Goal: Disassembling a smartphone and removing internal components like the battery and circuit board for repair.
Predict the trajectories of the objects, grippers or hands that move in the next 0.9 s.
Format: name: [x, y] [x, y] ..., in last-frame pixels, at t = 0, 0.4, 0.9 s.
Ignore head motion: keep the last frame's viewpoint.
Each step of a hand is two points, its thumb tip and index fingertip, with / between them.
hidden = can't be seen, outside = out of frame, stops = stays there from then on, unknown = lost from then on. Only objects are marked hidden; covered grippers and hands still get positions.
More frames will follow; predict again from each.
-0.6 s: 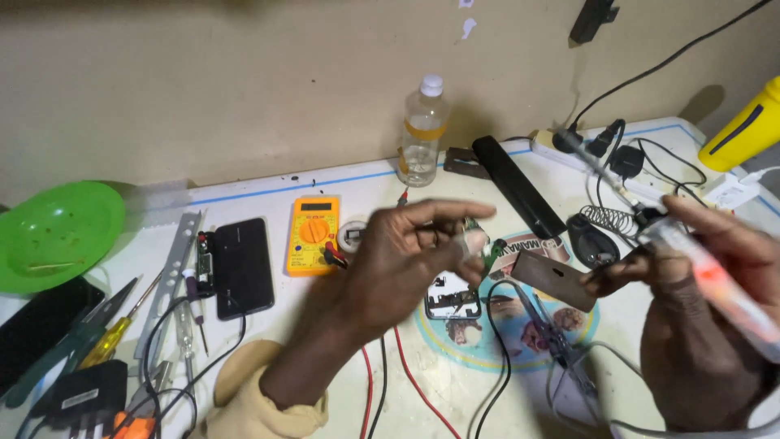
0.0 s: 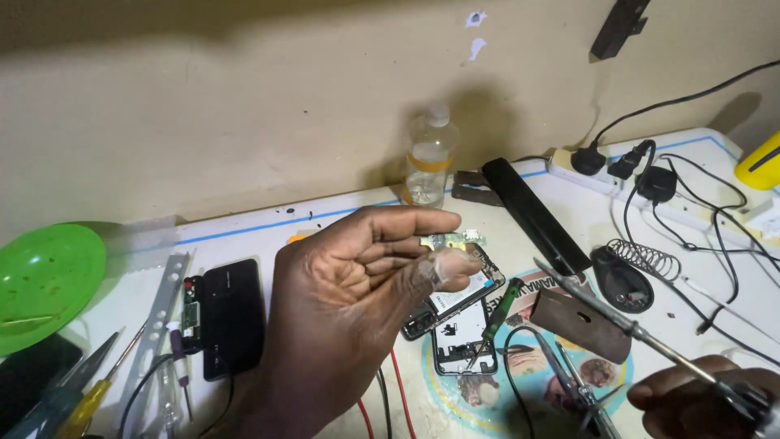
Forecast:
small green circuit board: [453, 240] [511, 304] [523, 328]
soldering iron with clear handle: [746, 400] [772, 424] [758, 413]
left hand: [465, 263]/[457, 229] [507, 317]/[509, 289] [516, 341]/[524, 317]
right hand: [689, 409]/[678, 402] outside [718, 430]/[730, 435]

